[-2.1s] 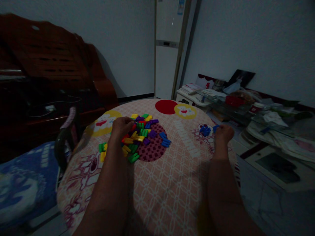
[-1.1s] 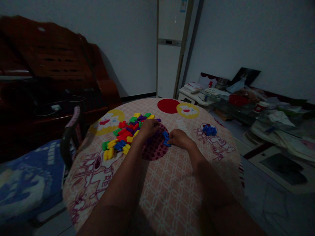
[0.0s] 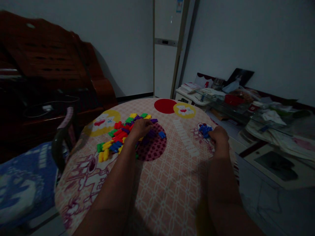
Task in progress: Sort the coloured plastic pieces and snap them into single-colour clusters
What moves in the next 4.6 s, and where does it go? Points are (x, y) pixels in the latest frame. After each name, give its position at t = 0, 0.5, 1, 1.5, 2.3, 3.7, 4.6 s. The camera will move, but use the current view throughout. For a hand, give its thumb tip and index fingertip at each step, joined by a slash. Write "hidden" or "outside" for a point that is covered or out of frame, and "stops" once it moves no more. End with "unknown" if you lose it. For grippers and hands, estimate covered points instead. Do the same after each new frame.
blue plastic piece: (162, 135) (162, 135) (161, 134) (163, 140) (187, 132) (203, 128) hidden
left hand: (152, 126)/(153, 126) (152, 127)/(153, 127) (150, 126)/(152, 126) (149, 126)/(151, 126) (145, 125)/(147, 123) (144, 125)/(146, 123) (61, 103)/(66, 102)
right hand: (211, 134)/(211, 135) (193, 124)/(192, 129) (164, 136)/(161, 136) (164, 136)/(165, 140) (199, 126)/(195, 127) (205, 128)/(203, 127) (136, 150)/(131, 145)

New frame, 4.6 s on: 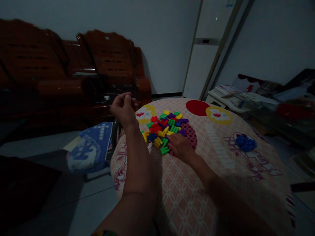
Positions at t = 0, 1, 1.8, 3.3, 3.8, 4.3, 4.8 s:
blue plastic piece: (152, 137) (194, 134) (224, 140) hidden hidden hidden hidden
blue plastic piece: hidden hidden hidden (177, 123) (185, 129) (214, 128) (219, 134)
left hand: (128, 95)/(130, 94) (152, 97)/(153, 96) (161, 98)/(162, 96) (149, 99)/(151, 96) (150, 98)/(151, 95) (154, 98)/(155, 95) (157, 98)/(158, 95)
right hand: (168, 143)/(165, 138) (192, 135)/(191, 131) (222, 141)/(221, 135) (178, 125)/(175, 123) (188, 132)/(185, 130) (211, 132)/(214, 132) unknown

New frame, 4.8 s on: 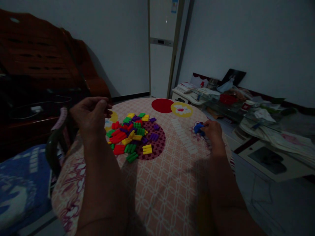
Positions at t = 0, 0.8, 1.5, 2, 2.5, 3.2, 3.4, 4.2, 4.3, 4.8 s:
blue plastic piece: (183, 127) (191, 133) (190, 133) (198, 131) hidden hidden hidden hidden hidden hidden
left hand: (106, 102)/(107, 99) (108, 103)/(110, 100) (110, 103)/(112, 99) (118, 102)/(119, 100) (175, 124)/(177, 122) (198, 136)/(198, 130) (198, 136)/(198, 128) (197, 133)/(198, 131) (197, 133)/(198, 131) (198, 134)/(198, 126)

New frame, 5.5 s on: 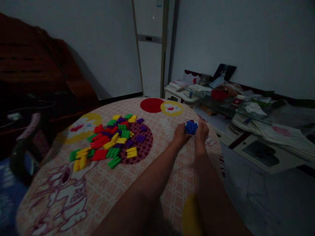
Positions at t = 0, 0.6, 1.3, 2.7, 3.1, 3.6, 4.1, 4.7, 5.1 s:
green plastic piece: hidden hidden (128, 128) (159, 130) (161, 129) (168, 125) (169, 126) (165, 123) (166, 124)
green plastic piece: (125, 134) (125, 134) (125, 134) (125, 134) (125, 134) hidden hidden (148, 125) (162, 125)
left hand: (189, 136)/(186, 124) (155, 126)/(156, 118) (126, 128)/(127, 125) (159, 133)/(159, 128) (155, 133)/(157, 128) (128, 139)/(127, 135) (129, 139)/(131, 135) (145, 128)/(147, 125) (159, 128)/(162, 126)
right hand: (200, 121)/(197, 120) (167, 129)/(165, 132) (166, 131)/(167, 136) (166, 133)/(163, 134) (159, 134)/(160, 126) (167, 125)/(167, 125) (170, 128)/(169, 128) (165, 125)/(165, 127) (167, 126)/(166, 126)

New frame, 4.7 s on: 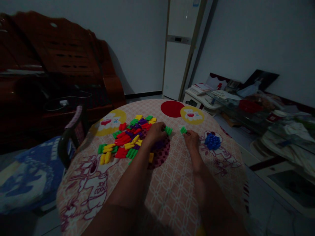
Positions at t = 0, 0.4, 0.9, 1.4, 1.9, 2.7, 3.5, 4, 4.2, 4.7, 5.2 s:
green plastic piece: (168, 131) (181, 133) (181, 133) (182, 132) (182, 133) (181, 133) (184, 133) stops
green plastic piece: (134, 123) (134, 123) (134, 123) (134, 123) (137, 122) (143, 121) (179, 130) (181, 133) stops
left hand: (164, 133)/(166, 130) (177, 134)/(180, 132) (178, 137)/(180, 129) (168, 125)/(168, 118) (134, 123)/(135, 120) (141, 123)/(141, 121) (176, 132)/(177, 130) (177, 137)/(179, 132) (180, 138)/(179, 133) (182, 137)/(182, 132) (160, 121)/(160, 114)
right hand: (183, 133)/(183, 134) (185, 134)/(184, 134) (186, 137)/(184, 132) (182, 136)/(183, 132) (183, 136)/(183, 132) (183, 136)/(183, 133) (185, 135)/(186, 133) (185, 136)/(186, 132) (186, 136)/(186, 132) (185, 136)/(185, 132) (189, 137)/(188, 131)

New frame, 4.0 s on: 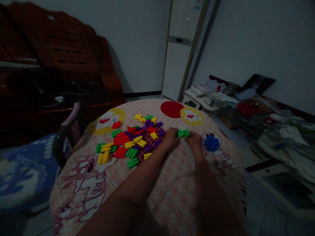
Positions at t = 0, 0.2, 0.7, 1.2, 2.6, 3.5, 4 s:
green plastic piece: (149, 117) (149, 117) (149, 117) (147, 118) (176, 133) (179, 134) (179, 134)
left hand: (177, 138)/(178, 133) (180, 138)/(178, 133) (182, 137)/(181, 132) (160, 122)/(160, 114) (178, 140)/(176, 133) (173, 128)/(172, 120) unknown

